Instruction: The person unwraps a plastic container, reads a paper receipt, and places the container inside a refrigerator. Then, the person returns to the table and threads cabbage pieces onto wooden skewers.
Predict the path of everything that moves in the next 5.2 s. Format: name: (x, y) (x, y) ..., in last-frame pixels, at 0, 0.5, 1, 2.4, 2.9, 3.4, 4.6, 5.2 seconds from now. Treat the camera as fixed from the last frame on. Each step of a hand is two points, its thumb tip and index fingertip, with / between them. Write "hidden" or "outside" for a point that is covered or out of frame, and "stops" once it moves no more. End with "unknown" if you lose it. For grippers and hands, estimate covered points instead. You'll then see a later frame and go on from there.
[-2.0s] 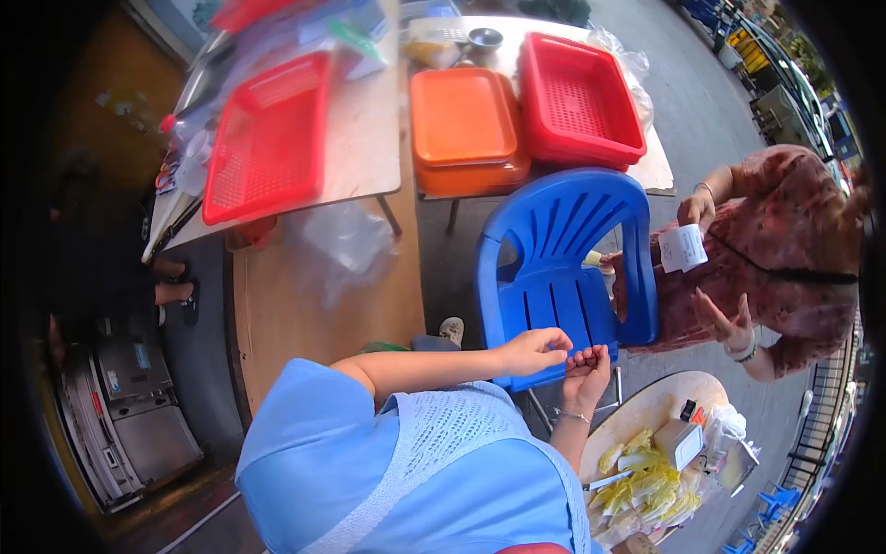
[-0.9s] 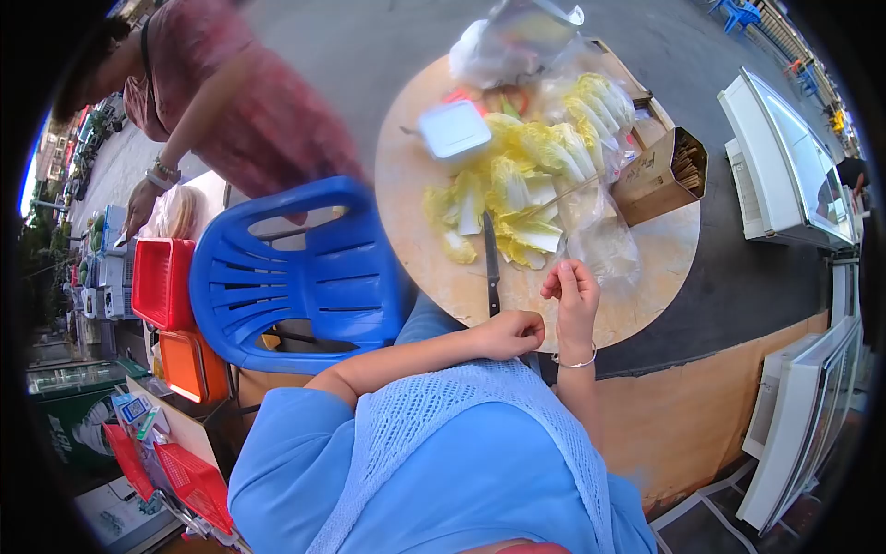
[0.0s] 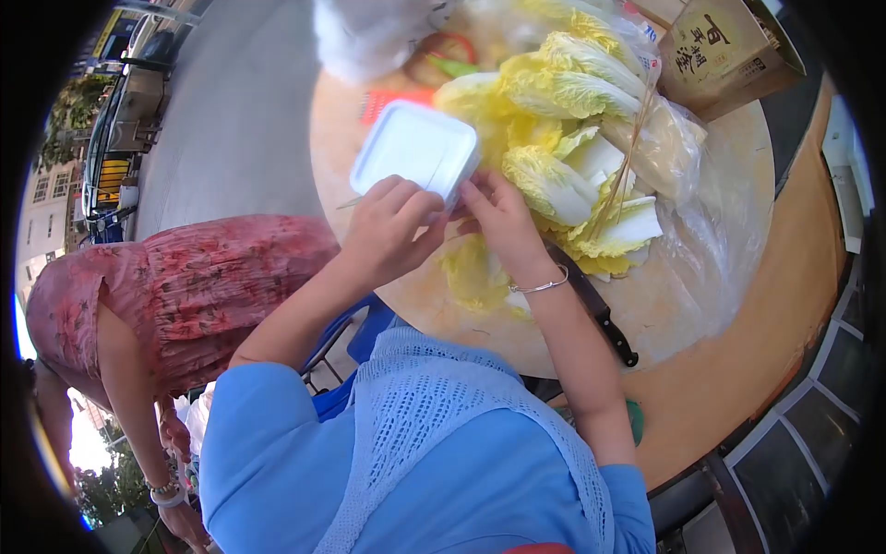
white plastic container with lid: (415, 155) (426, 144) (440, 138) (435, 146) (433, 143) (446, 156) (444, 151) (439, 150)
left hand: (435, 216)/(433, 210) (439, 214)/(422, 201) (412, 199)/(396, 191) (426, 167)/(453, 130) unknown
right hand: (465, 181)/(461, 187) (470, 176)/(451, 187) (472, 174)/(449, 187) (406, 204)/(482, 169) (409, 203)/(476, 166) (416, 194)/(475, 147) (431, 183)/(477, 152) (423, 176)/(478, 142)

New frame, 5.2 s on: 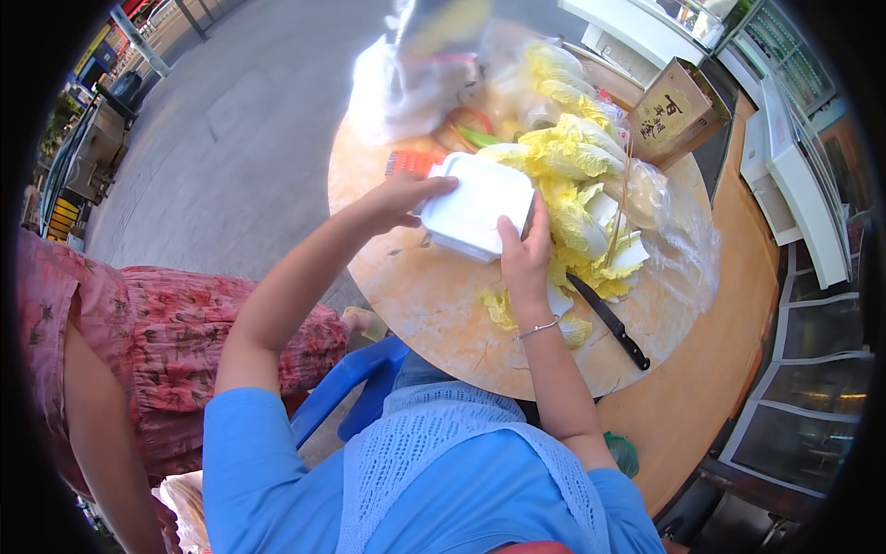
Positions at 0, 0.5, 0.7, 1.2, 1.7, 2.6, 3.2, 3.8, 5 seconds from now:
white plastic container with lid: (475, 206) (477, 207) (477, 209) (475, 213) (470, 217) (466, 214) (760, 219) (848, 335) (800, 129)
blue and green paper label: hidden hidden hidden hidden hidden hidden (723, 151) (860, 283) (783, 109)
left hand: (456, 184)/(443, 197) (453, 184)/(427, 198) (452, 181)/(429, 196) (445, 257)/(451, 281) (454, 234)/(456, 274) (453, 240)/(456, 260) (755, 248)/(733, 239) (858, 307)/(854, 276) (787, 116)/(791, 121)
right hand: (504, 215)/(534, 193) (488, 173)/(490, 176) (483, 169)/(488, 167) (465, 177)/(486, 183) (471, 176)/(498, 175) (481, 175)/(492, 172) (780, 204)/(761, 188) (849, 338)/(842, 323) (817, 130)/(799, 126)

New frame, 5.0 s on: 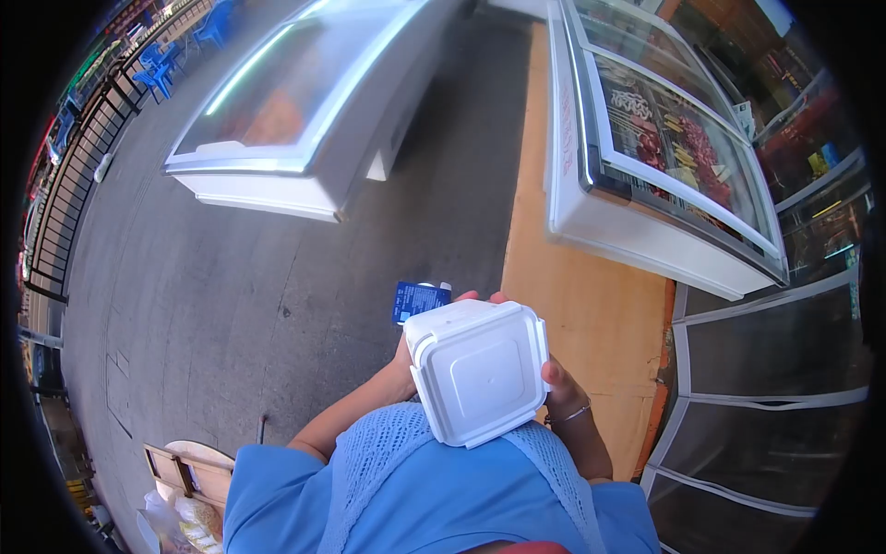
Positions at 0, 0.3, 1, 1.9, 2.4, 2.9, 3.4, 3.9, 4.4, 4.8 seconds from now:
white plastic container with lid: (478, 371) (488, 142) (542, 2) outside outside outside outside outside outside outside
blue and green paper label: (421, 302) (429, 125) (475, 4) outside outside outside stops
left hand: (446, 310)/(476, 299) (442, 127)/(461, 128) (476, 2)/(477, 3) outside outside outside outside outside stops
right hand: (552, 369)/(505, 305) (532, 118)/(489, 144) (565, 14)/(554, 22) outside outside outside outside outside outside outside

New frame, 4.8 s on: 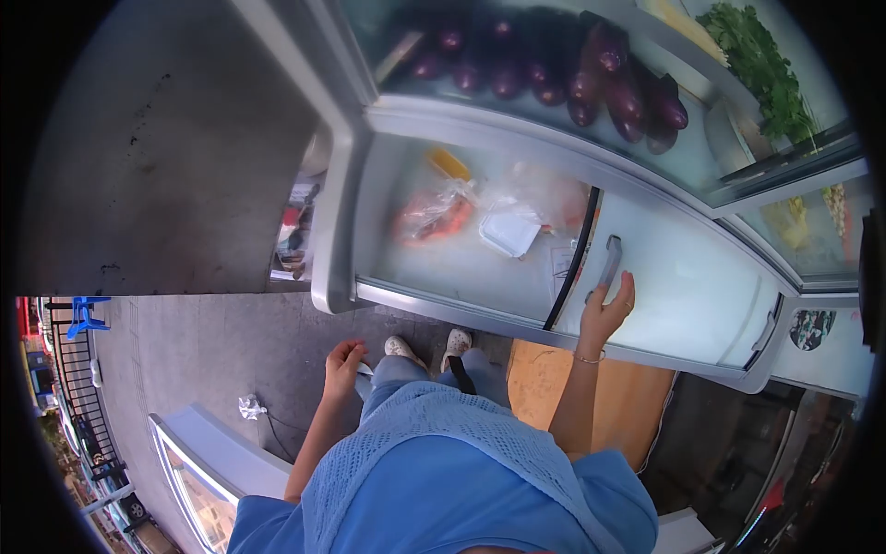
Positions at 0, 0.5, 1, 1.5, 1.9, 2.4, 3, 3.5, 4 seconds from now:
blue and green paper label: (364, 370) (307, 386) (309, 461) outside outside outside outside outside outside
white sliding refrigerator lid: (667, 284) (598, 260) (424, 214) hidden hidden hidden hidden hidden hidden
left hand: (359, 347)/(363, 343) (295, 368)/(298, 363) (300, 461)/(289, 454) outside outside outside outside outside outside
right hand: (607, 285)/(629, 273) (490, 259)/(531, 248) (368, 247)/(378, 217) outside outside outside outside outside outside

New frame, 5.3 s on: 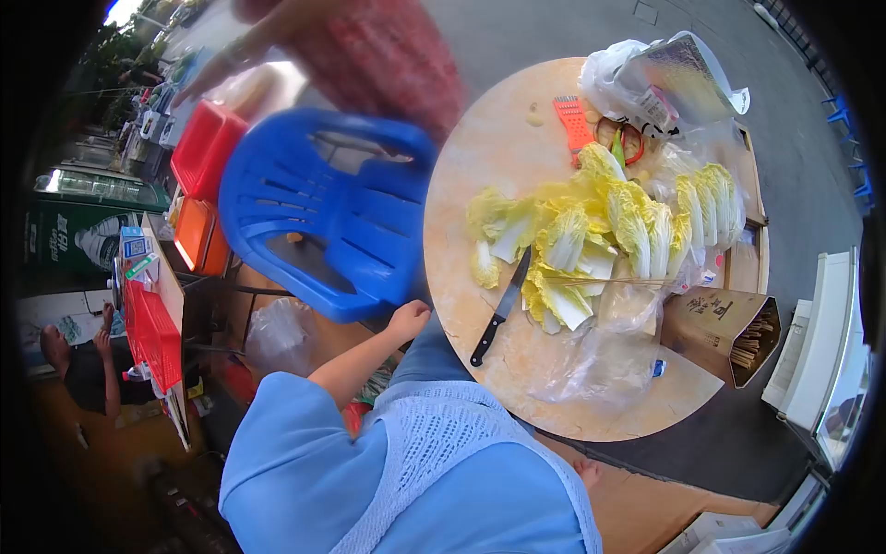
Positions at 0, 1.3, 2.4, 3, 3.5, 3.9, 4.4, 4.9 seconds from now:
blue plastic armchair: (330, 215) (379, 159) (412, 151) stops
pair of wooden skewers: (609, 281) (609, 281) (600, 284) (624, 304) (633, 292) (626, 265) (624, 288) (563, 234)
small cabbage leaf: (561, 235) (561, 235) (561, 235) (558, 243) (552, 241) (559, 241) (579, 214) (545, 204)
left hand: (427, 312)/(426, 311) (438, 152)/(433, 141) (470, 153)/(474, 154) (538, 239)/(569, 241) (534, 235)/(564, 235) (540, 233)/(571, 231) (557, 215)/(570, 203) (541, 201)/(557, 210)
right hand: (595, 461)/(596, 459) (379, 337)/(363, 335) (614, 281)/(606, 282) (617, 277)/(604, 272) (615, 257)/(615, 255) (662, 240)/(668, 231) (614, 281)/(605, 273) (539, 220)/(550, 227)

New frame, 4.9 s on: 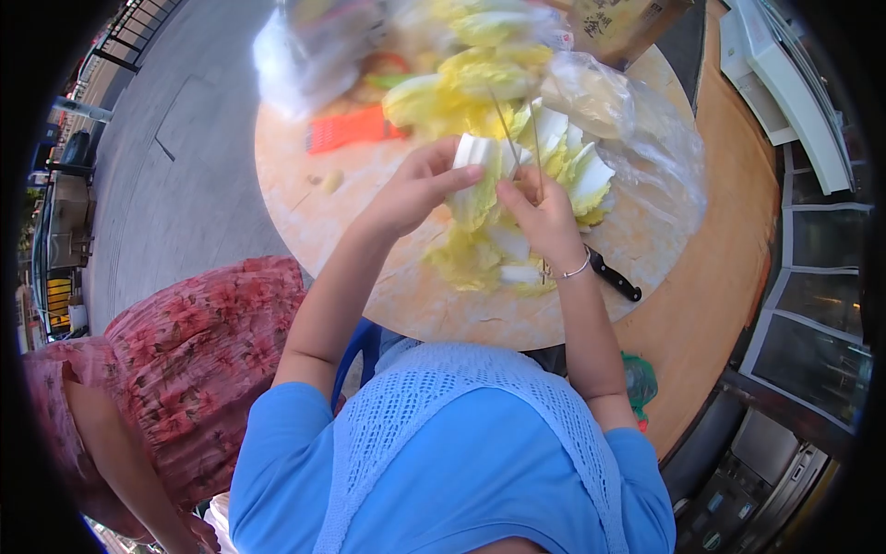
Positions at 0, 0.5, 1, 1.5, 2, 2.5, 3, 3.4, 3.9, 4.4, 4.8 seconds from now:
pair of wooden skewers: (523, 152) (512, 211) (465, 317) (467, 298) (457, 290) (449, 286) (416, 274) (527, 318) (496, 307) (461, 276) (463, 283)
small cabbage leaf: (471, 173) (398, 239) (397, 248) (396, 253) (394, 257) (392, 260) (393, 301) (478, 321) (461, 321) (420, 310) (424, 319)
small cabbage leaf: hidden (499, 175) (499, 175) (499, 175) (499, 175) (499, 175) (499, 175) (504, 155) (430, 156) (383, 233) (332, 230)
small cabbage leaf: hidden hidden hidden hidden hidden hidden (513, 188) (513, 188) (457, 195) (400, 259) (403, 256)
left hand: (481, 170)/(489, 153) (411, 246)/(407, 224) (394, 259)/(391, 238) unknown
right hand: (501, 182)/(504, 173) (514, 258)/(508, 246) (451, 339)/(452, 326) (452, 321)/(453, 320) (447, 321)/(446, 318) (444, 314)/(441, 314) (435, 304)/(432, 301) (511, 349)/(513, 336) (491, 349)/(492, 337) (453, 318)/(454, 311) (455, 326)/(457, 324)

